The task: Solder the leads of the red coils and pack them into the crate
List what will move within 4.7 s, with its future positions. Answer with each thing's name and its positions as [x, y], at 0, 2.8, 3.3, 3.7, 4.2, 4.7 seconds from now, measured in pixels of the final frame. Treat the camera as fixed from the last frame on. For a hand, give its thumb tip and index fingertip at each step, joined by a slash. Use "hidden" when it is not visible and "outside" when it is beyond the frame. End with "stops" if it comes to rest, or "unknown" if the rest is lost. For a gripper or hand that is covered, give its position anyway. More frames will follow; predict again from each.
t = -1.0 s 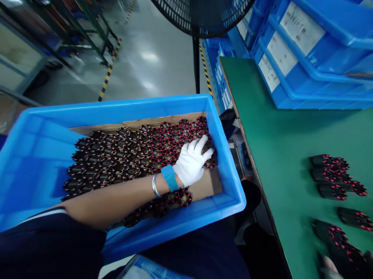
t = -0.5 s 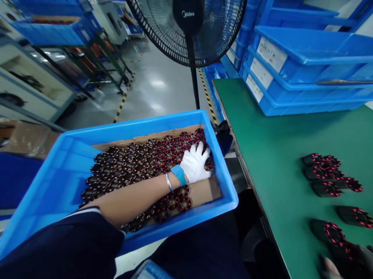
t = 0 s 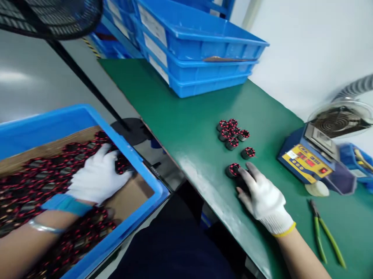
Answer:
bunch of red coils: [238, 175] outside hidden hidden hidden hidden
bunch of red coils: [119, 161] hidden hidden hidden [243, 157] [239, 155]
right hand: [241, 188]/[241, 169] outside outside [278, 233]/[280, 213] [255, 187]/[258, 171] [243, 181]/[251, 167]

